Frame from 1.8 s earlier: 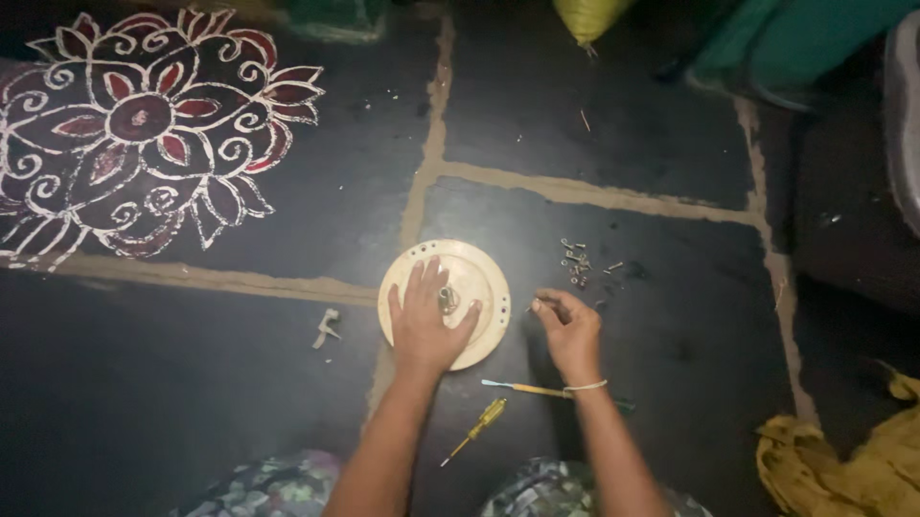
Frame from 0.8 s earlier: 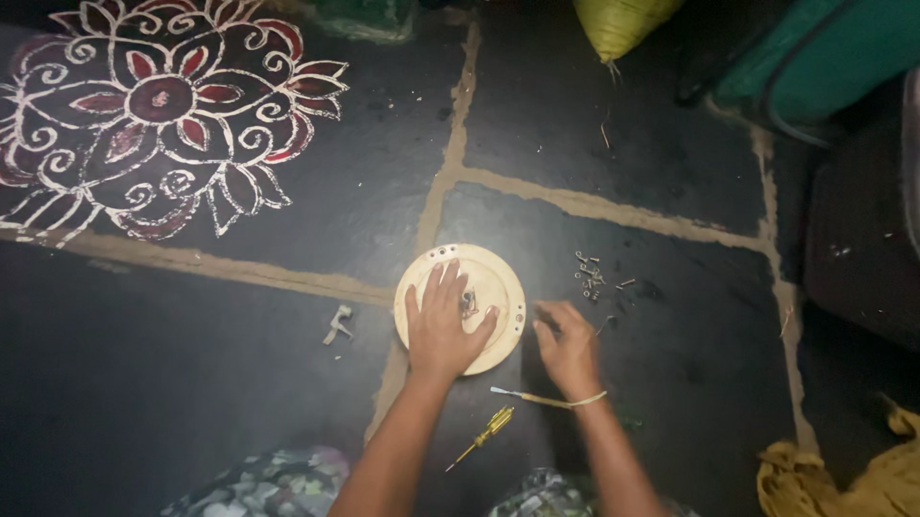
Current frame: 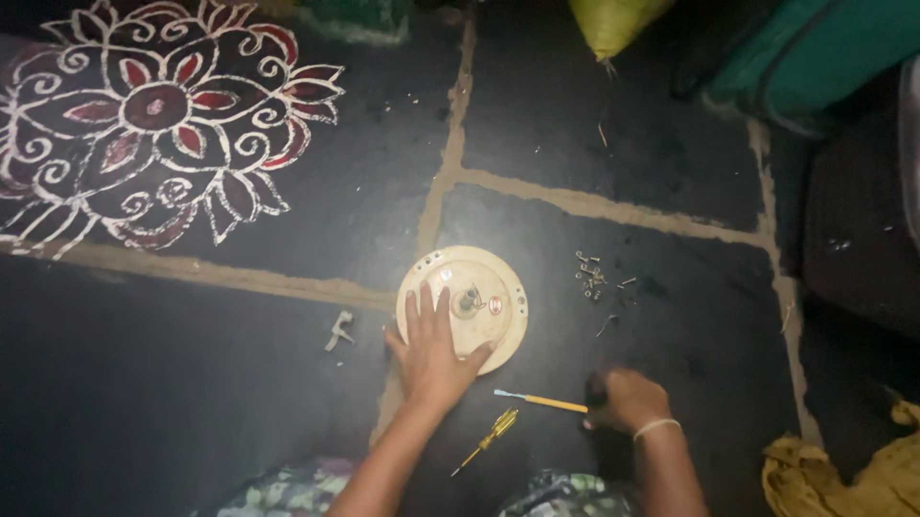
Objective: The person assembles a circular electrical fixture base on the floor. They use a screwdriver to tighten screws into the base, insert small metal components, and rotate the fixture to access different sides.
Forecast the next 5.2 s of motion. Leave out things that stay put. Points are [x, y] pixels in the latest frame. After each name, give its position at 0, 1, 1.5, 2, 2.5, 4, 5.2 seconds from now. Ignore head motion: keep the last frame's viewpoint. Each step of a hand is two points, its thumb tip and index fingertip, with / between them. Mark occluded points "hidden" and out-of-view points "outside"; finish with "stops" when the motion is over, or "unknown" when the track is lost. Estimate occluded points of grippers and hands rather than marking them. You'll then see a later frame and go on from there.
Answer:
round cream fixture base: [461, 310] [459, 300] [445, 298] [431, 288] [458, 300] stops
green-handled screwdriver: [578, 408] [613, 319] [654, 305] [689, 295] [662, 286] [591, 289] [584, 272]
left hand: [491, 351]/[441, 291] [459, 289]/[457, 280] [439, 287]/[438, 274] [396, 266]/[404, 260] [486, 337]/[465, 280] [498, 345]/[469, 286] [496, 344]/[468, 283]
right hand: [591, 425]/[594, 393] [588, 327]/[600, 314] [640, 307]/[645, 299] [685, 295]/[687, 289] [666, 288]/[672, 278] [578, 295]/[597, 285] [605, 291]/[618, 266]

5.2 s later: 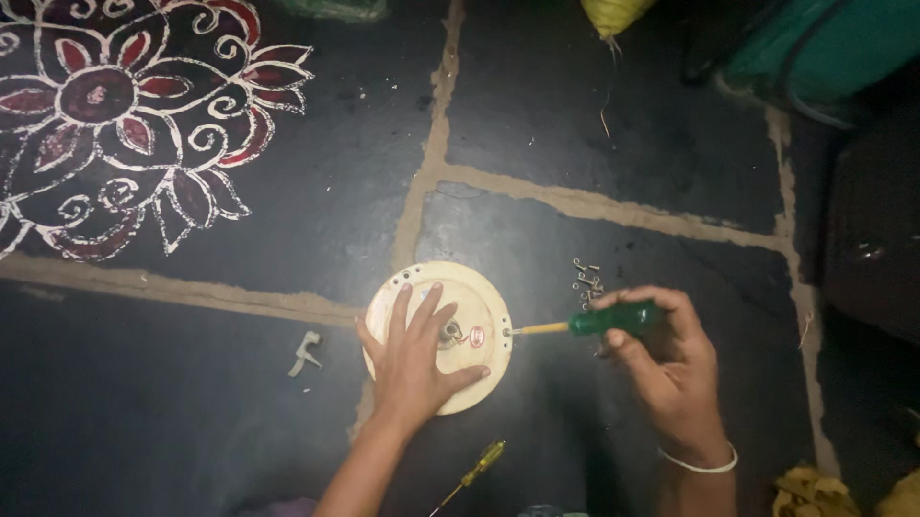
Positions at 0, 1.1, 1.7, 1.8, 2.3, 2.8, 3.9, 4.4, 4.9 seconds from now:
right hand: [610, 334]/[626, 303] [572, 325]/[603, 307] [594, 340]/[622, 295] [595, 342]/[608, 306] [599, 336]/[613, 304] [593, 332]/[609, 299] [586, 321]/[611, 303] [592, 318]/[613, 301] [588, 321]/[609, 315]

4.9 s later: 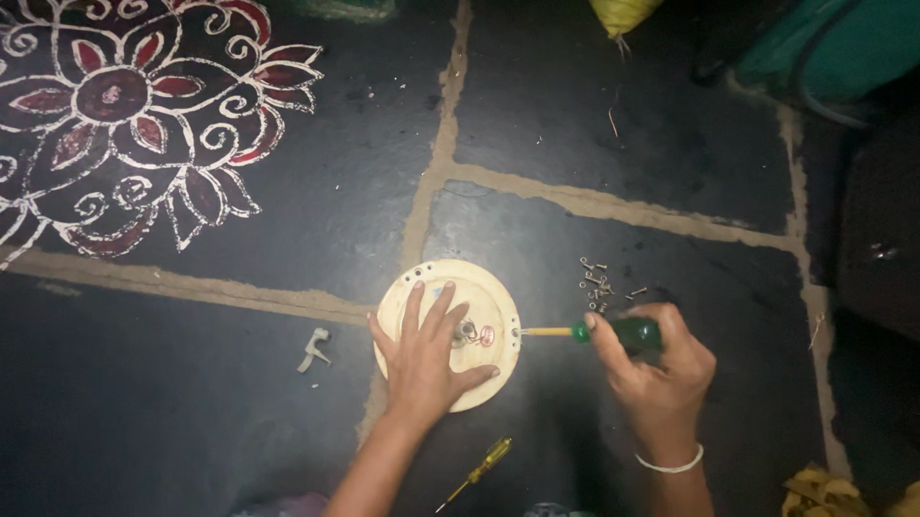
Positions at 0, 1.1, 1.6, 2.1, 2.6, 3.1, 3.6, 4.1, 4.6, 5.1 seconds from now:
round cream fixture base: [448, 335] [447, 335] [448, 335] [448, 334] [452, 331] [457, 324] [432, 320] [440, 343] [421, 331] [430, 334]
green-handled screwdriver: [589, 333] [591, 328] [598, 330] [633, 390] [620, 431] stops
left hand: [495, 377]/[465, 306] [492, 378]/[462, 309] [493, 376]/[461, 308] [495, 374]/[459, 307] [456, 325]/[452, 300] [409, 307]/[422, 300] [380, 294]/[397, 293] [415, 303]/[431, 305] [439, 376]/[436, 325] [444, 386]/[447, 335]
right hand: [600, 321]/[621, 316] [618, 338]/[633, 310] [611, 324]/[640, 306] [658, 343]/[665, 342] [585, 340]/[590, 328] [510, 352]/[505, 316] [477, 373]/[475, 315] [488, 371]/[494, 297] [469, 360]/[474, 308] [475, 361]/[525, 279]

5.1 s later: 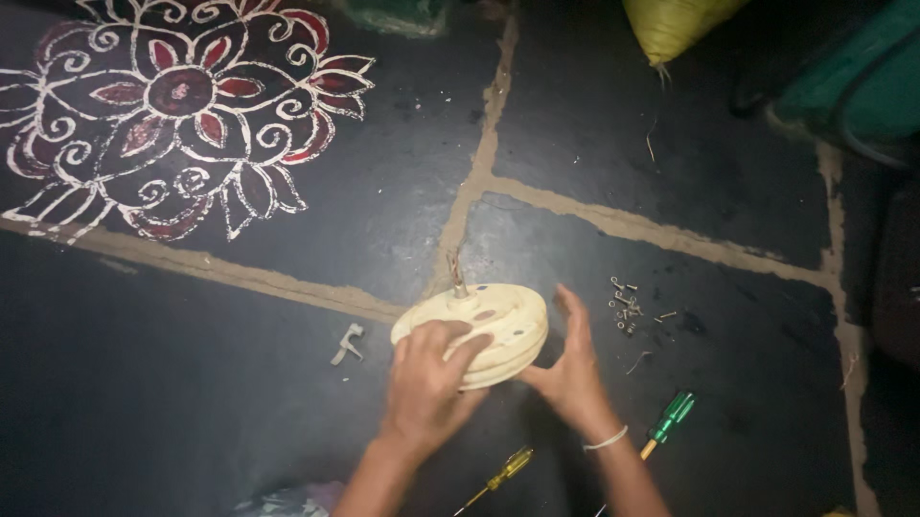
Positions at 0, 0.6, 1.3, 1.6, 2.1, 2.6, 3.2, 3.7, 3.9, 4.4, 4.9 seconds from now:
round cream fixture base: [470, 335] [483, 336] [487, 341] stops
small metal screw: [667, 316] [667, 316] [667, 316] [673, 312] [673, 309] [652, 334] hidden hidden hidden hidden hidden
left hand: [479, 386]/[487, 337] [508, 402]/[520, 378] [436, 359]/[402, 333] [407, 367]/[392, 345] [394, 345]/[393, 332] [398, 343]/[402, 341] [400, 328]/[436, 335] [410, 334]/[426, 332] [419, 341]/[426, 332] [410, 337]/[419, 333] [415, 337]/[428, 332]
right hand: [508, 365]/[563, 288] [547, 380]/[547, 314] [636, 337]/[644, 322] [674, 328]/[678, 306] [674, 312]/[677, 307] [659, 343]/[660, 339] [650, 334]/[664, 324] [633, 350]/[636, 342] [620, 361]/[612, 352] [684, 332]/[689, 331] [629, 328]/[639, 321]

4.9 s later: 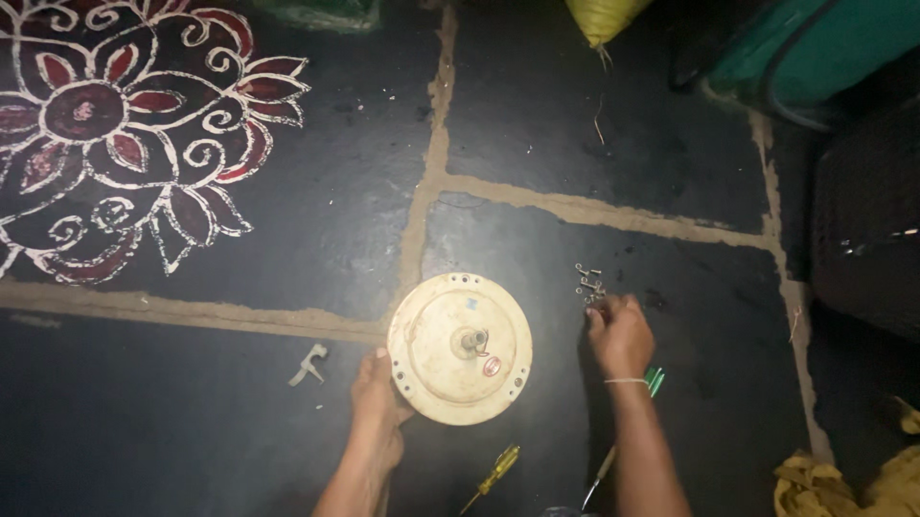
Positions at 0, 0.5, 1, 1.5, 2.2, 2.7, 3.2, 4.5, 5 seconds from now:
small metal screw: hidden hidden hidden [471, 374] [470, 381] [466, 381] [522, 300] [464, 280] [517, 308]
left hand: [382, 353]/[395, 346] [375, 347]/[376, 332] [467, 388]/[470, 378] [454, 375]/[461, 370] [461, 389]/[467, 375] [461, 390]/[469, 375] [394, 339]/[373, 325] [422, 356]/[398, 327] [428, 350]/[393, 324]
right hand: [592, 313]/[601, 305] [587, 316]/[598, 305] [471, 389]/[470, 387] [477, 381]/[473, 367] [481, 387]/[483, 368] [476, 392]/[472, 372] [530, 310]/[534, 298] [471, 281]/[476, 275] [597, 316]/[617, 303]

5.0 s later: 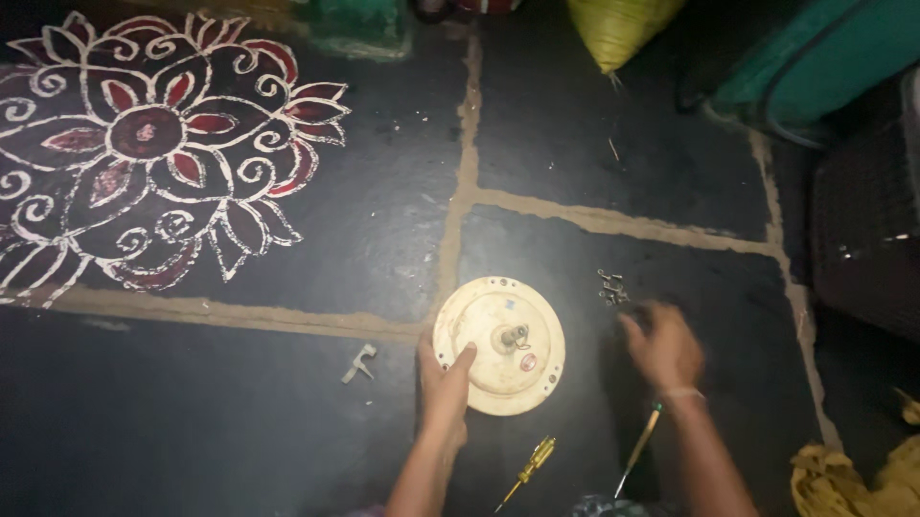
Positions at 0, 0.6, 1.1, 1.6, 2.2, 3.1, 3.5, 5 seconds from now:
green-handled screwdriver: [644, 435] [696, 358] [736, 261] [729, 259] [719, 263] [718, 263] [717, 260] [698, 264]
left hand: [473, 347]/[437, 324] [470, 330]/[424, 319] stops
right hand: [624, 320]/[642, 309] [724, 324]/[736, 308] [734, 285]/[775, 256] [698, 292]/[742, 267] [689, 291]/[730, 271] [685, 296]/[702, 274] [677, 299]/[694, 275] [695, 306]/[688, 287]

